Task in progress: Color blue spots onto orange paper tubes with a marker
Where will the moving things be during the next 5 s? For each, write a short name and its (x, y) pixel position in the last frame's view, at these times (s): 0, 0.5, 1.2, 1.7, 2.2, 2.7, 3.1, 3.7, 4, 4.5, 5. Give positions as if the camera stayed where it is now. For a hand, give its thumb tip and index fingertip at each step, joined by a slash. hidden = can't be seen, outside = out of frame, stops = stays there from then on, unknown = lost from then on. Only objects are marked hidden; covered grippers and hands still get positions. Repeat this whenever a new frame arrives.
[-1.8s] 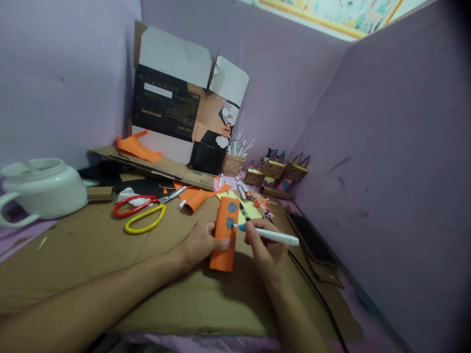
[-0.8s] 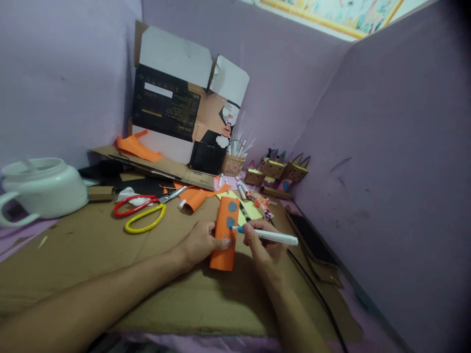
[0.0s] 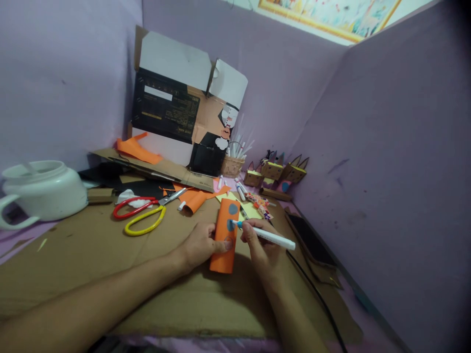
orange paper tube with blue spots: (224, 235) (224, 236) (225, 236) (224, 236) (225, 236) (225, 236) (226, 236) (225, 236) (224, 235) (225, 231) (228, 223)
white marker with blue tip: (265, 234) (264, 236) (267, 236) (269, 235) (266, 234) (262, 236) (262, 236) (264, 237) (270, 238) (255, 229) (258, 226)
right hand: (244, 224)/(241, 228) (242, 227)/(239, 230) (246, 226)/(243, 235) (249, 223)/(246, 230) (245, 223)/(242, 229) (241, 225)/(238, 228) (240, 226)/(238, 231) (242, 227)/(240, 234) (250, 224)/(248, 231) (235, 229)/(241, 216) (242, 220)/(250, 213)

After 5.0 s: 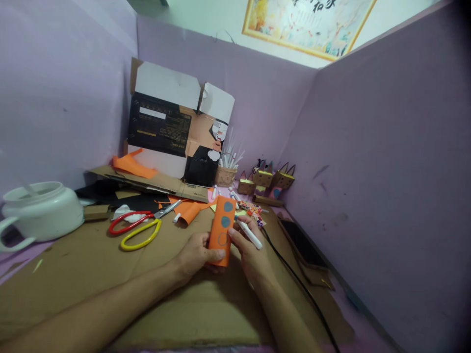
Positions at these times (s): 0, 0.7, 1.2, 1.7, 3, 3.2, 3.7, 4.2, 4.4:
white marker with blue tip: (249, 233) (253, 240) (252, 240) (251, 241) (247, 242) (246, 243) (251, 241) stops
right hand: (233, 228)/(240, 221) (237, 231)/(234, 237) (236, 232)/(233, 236) (235, 233)/(232, 234) (230, 235)/(227, 240) (230, 236)/(227, 242) (236, 232)/(233, 236) stops

